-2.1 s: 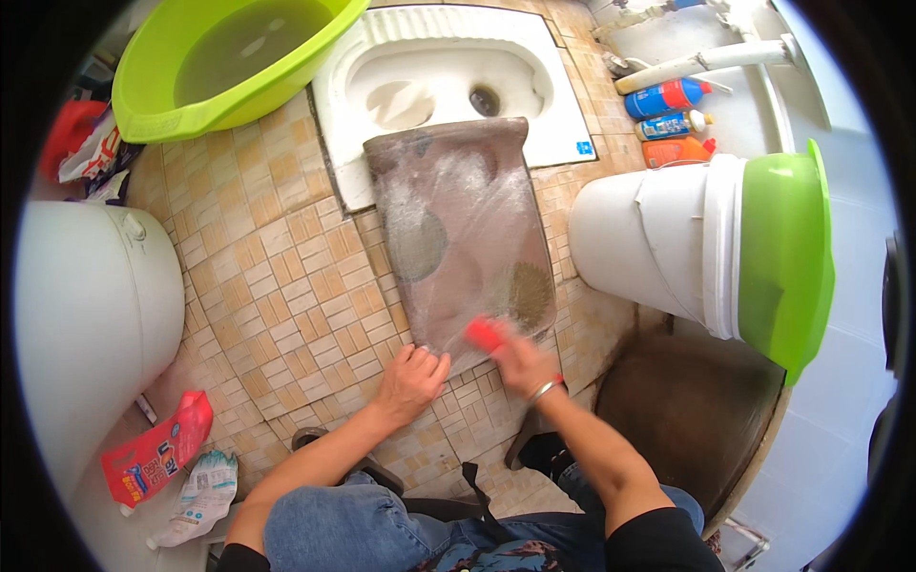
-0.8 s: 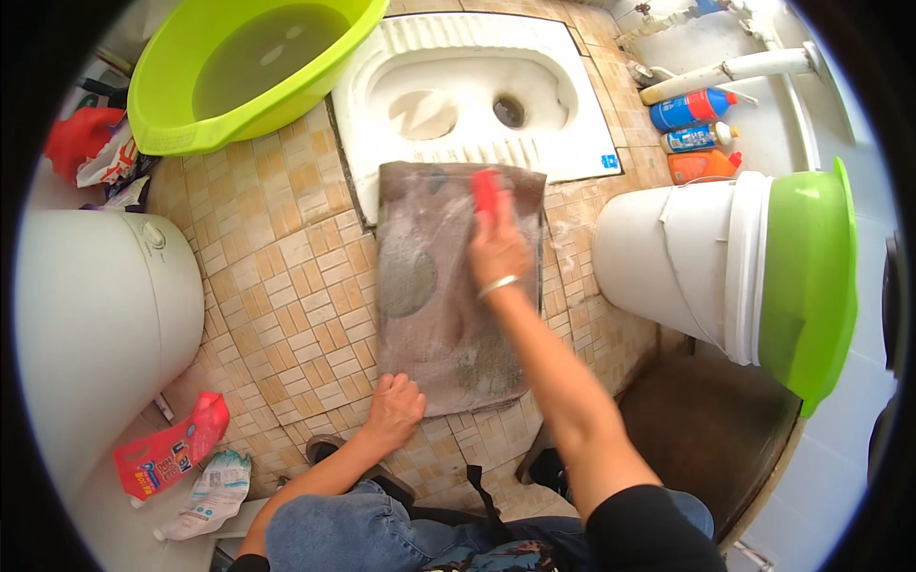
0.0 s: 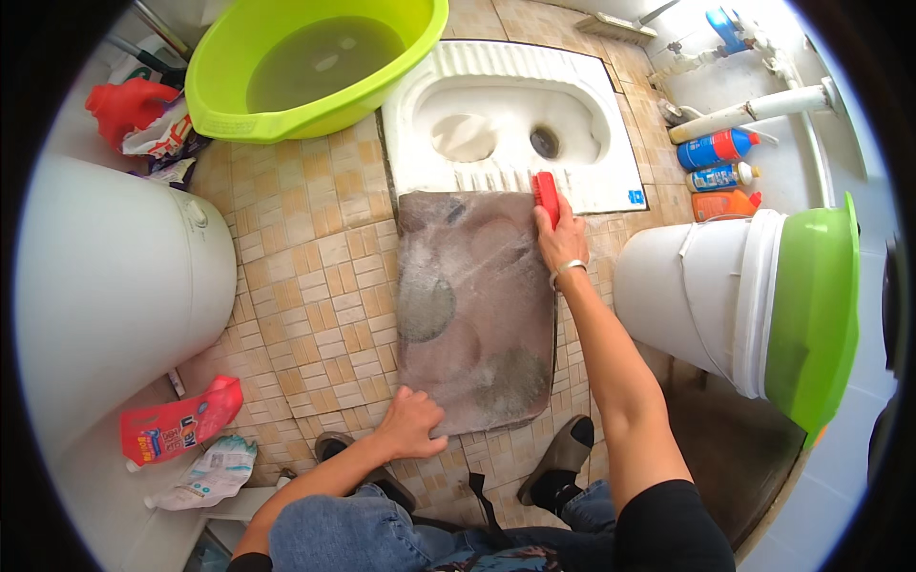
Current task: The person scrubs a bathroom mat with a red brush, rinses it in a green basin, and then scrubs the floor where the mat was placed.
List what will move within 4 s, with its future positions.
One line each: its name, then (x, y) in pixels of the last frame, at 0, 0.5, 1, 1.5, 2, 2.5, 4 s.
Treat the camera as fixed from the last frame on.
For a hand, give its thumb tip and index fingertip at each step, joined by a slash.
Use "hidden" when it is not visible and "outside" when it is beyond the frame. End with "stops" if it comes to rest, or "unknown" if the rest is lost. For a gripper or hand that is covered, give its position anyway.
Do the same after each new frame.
red scrub brush: (548, 207) (565, 231) (697, 160) (582, 228) (524, 292) (532, 274) (418, 308)
brown panda-print mat: (474, 310) (476, 315) (401, 184) (449, 306) (466, 294) (473, 289) (477, 286)
left hand: (432, 430)/(427, 425) (427, 273)/(406, 263) (296, 340)/(250, 256) (479, 398)/(502, 364) (439, 387)/(442, 350) (420, 378)/(437, 357) (408, 376)/(426, 351)
right hand: (526, 216)/(557, 197) (528, 241)/(538, 234) (648, 163)/(656, 161) (565, 234)/(552, 242) (496, 297)/(505, 258) (510, 270)/(512, 246) (405, 306)/(388, 283)

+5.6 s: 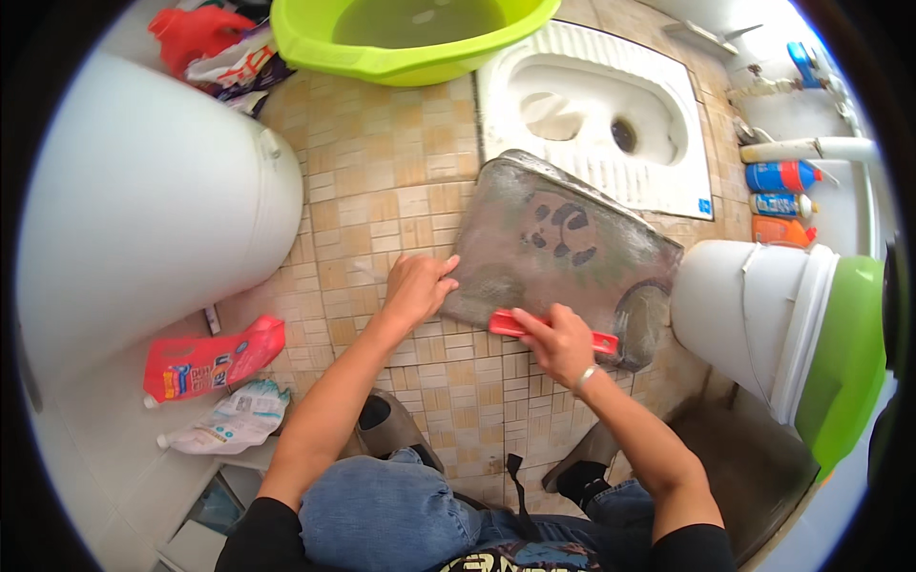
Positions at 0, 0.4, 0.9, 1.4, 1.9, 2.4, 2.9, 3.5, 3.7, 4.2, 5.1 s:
red scrub brush: (544, 332) (639, 357) (579, 374) (608, 352) (649, 296) (601, 294) (558, 285) (483, 314) (614, 277) (646, 274) (553, 260)
brown panda-print mat: (558, 262) (569, 266) (529, 282) (532, 290) (535, 294) (518, 291) (522, 290) (523, 289) (537, 289) (534, 287) (515, 289)
left hand: (451, 283)/(455, 258) (451, 284)/(442, 260) (408, 305)/(412, 297) (462, 334)/(498, 311) (480, 361)/(506, 330) (475, 361)/(491, 325) (480, 361)/(477, 297) (475, 358)/(443, 284) (473, 347)/(442, 278) (435, 286)/(450, 260) (488, 387)/(506, 383)
right hand: (519, 337)/(508, 312) (620, 354)/(621, 330) (565, 367)/(583, 344) (593, 341)/(613, 321) (635, 291)/(657, 286) (592, 290)/(619, 278) (559, 279)/(574, 254) (501, 315)/(505, 278) (592, 282)/(608, 254) (625, 276)/(642, 266) (540, 282)/(546, 244)

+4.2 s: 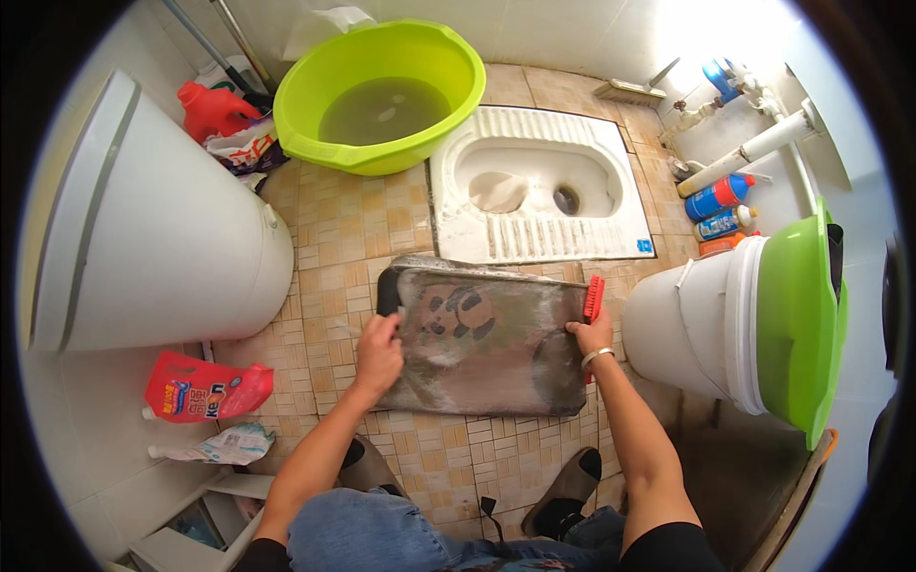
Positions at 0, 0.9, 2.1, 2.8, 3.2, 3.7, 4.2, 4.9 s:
red scrub brush: (591, 317) (497, 314) (425, 326) (433, 296) (538, 300) (517, 341) (479, 364) (391, 366)
brown panda-print mat: (484, 340) (468, 344) (485, 341) (493, 343) (475, 341) (435, 306) (420, 300) (437, 330)
left hand: (396, 343)/(406, 319) (452, 434)/(467, 429) (382, 342)/(368, 329) (399, 342)/(381, 335) (384, 319)/(376, 311) (466, 420)/(456, 374) (476, 420)/(463, 388) (445, 456)/(449, 429)
right hand: (571, 323)/(587, 312) (487, 335)/(488, 301) (431, 329)/(436, 298) (434, 303)/(447, 276) (536, 310)/(538, 280) (515, 348)/(508, 315) (479, 369)/(462, 336) (410, 379)/(376, 354)

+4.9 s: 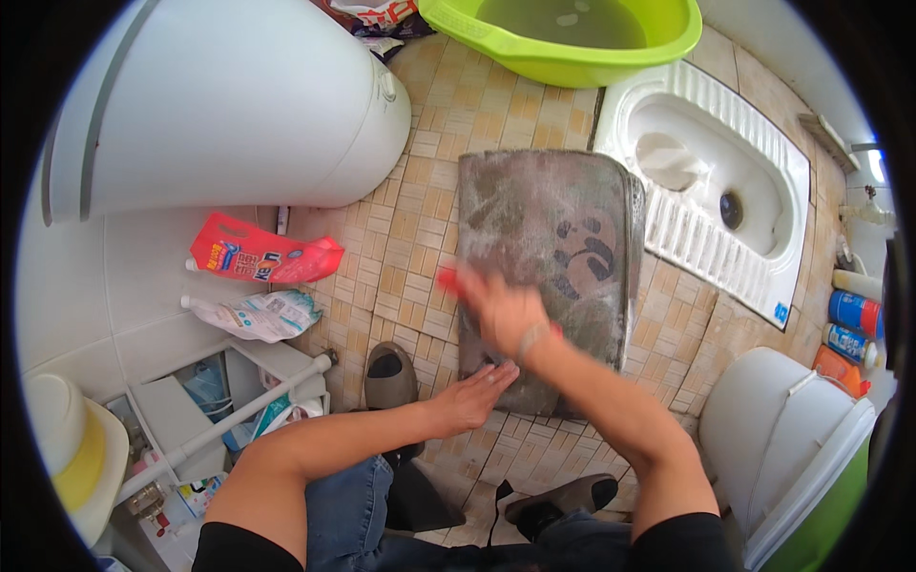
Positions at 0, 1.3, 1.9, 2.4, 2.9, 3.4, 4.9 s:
red scrub brush: (475, 296) (582, 296) (552, 309) (587, 360) (727, 280) (607, 306) (579, 323)
brown panda-print mat: (544, 276) (553, 277) (548, 271) (553, 272) (580, 275) (561, 238) (571, 257)
left hand: (482, 409)/(501, 384) (479, 395)/(506, 373) (481, 388)/(508, 366) (484, 383)/(511, 366) (517, 346)/(537, 334) (497, 252)/(471, 237) (511, 271)/(483, 236)
right hand: (489, 318)/(465, 276) (584, 292)/(574, 250) (568, 325)/(550, 285) (582, 365)/(573, 329) (719, 283)/(731, 265) (596, 320)/(614, 278) (584, 335)/(601, 294)

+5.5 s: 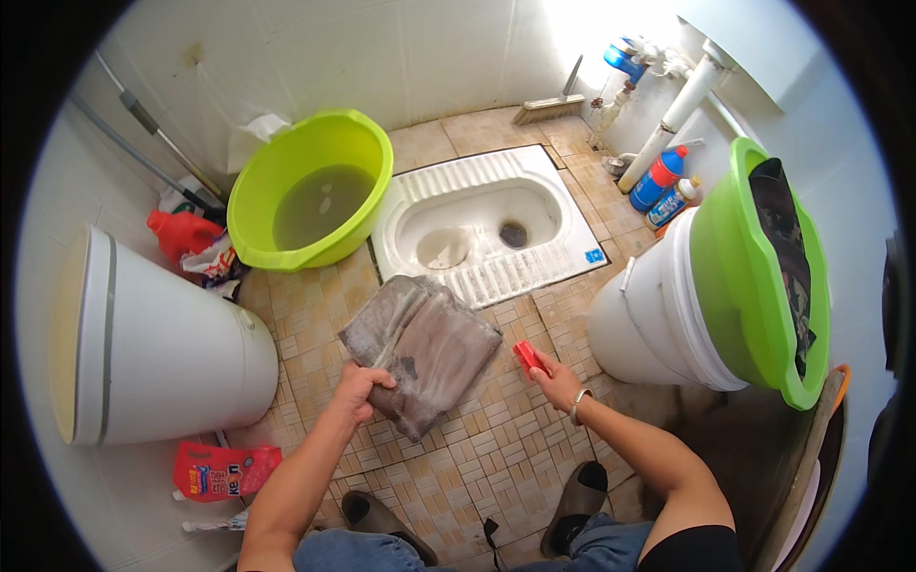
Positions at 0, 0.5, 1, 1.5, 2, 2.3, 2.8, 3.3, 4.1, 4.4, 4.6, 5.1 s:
red scrub brush: (534, 365) (506, 350) (454, 337) (466, 328) (460, 321) (457, 289) (577, 245) (794, 263) (714, 281) (717, 295) (720, 308) hidden
brown panda-print mat: (421, 352) (522, 154) (821, 248) (794, 237) (794, 237) (794, 237) (794, 237) (757, 261) (712, 269) (692, 284) (695, 289) (687, 310)
left hand: (391, 377)/(391, 355) (379, 115)/(413, 46) (827, 212)/(816, 184) (721, 190)/(657, 113) (415, 454)/(415, 438) (398, 477)/(407, 465) (399, 482)/(469, 471) (444, 569)/outside (735, 336)/(724, 254) (686, 330)/(675, 275) (679, 343)/(663, 328) (648, 368)/(631, 374)
right hand: (531, 369)/(533, 348) (501, 355)/(501, 334) (452, 343)/(448, 320) (466, 334)/(462, 311) (452, 336)/(456, 319) (449, 301)/(460, 284) (550, 286)/(559, 287) (778, 280)/(785, 252) (715, 304)/(715, 289) (714, 301)/(710, 319) (714, 307)/(713, 328) (710, 311)/(700, 321)

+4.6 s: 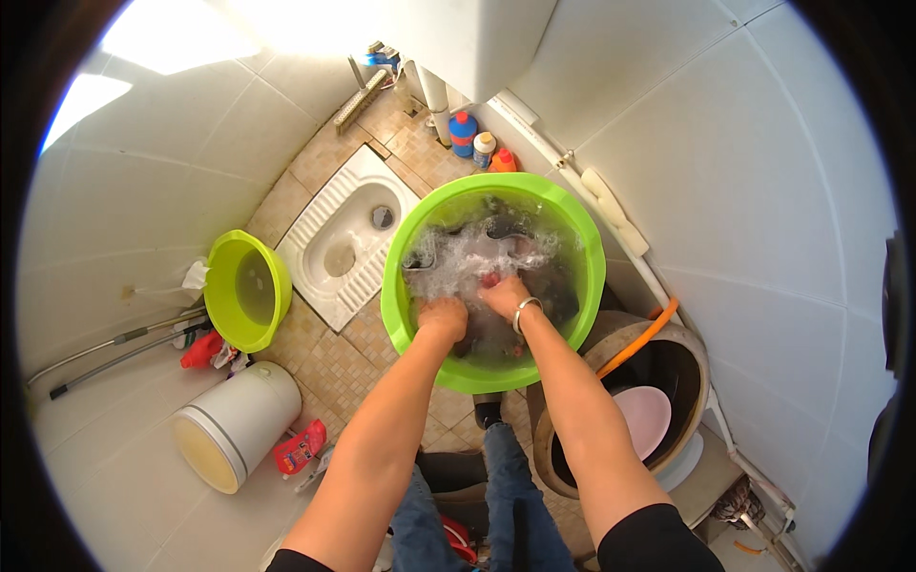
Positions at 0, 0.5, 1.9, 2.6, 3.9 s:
red scrub brush: (490, 282) hidden (544, 238) (499, 303) (478, 259)
left hand: (450, 323)/(448, 306) (456, 326)/(456, 324) (471, 320)/(466, 303) (458, 300)/(456, 273) (462, 310)/(459, 286)
right hand: (474, 290)/(488, 297) (472, 294)/(476, 294) (538, 259)/(548, 239) (505, 324)/(508, 293) (484, 280)/(479, 260)

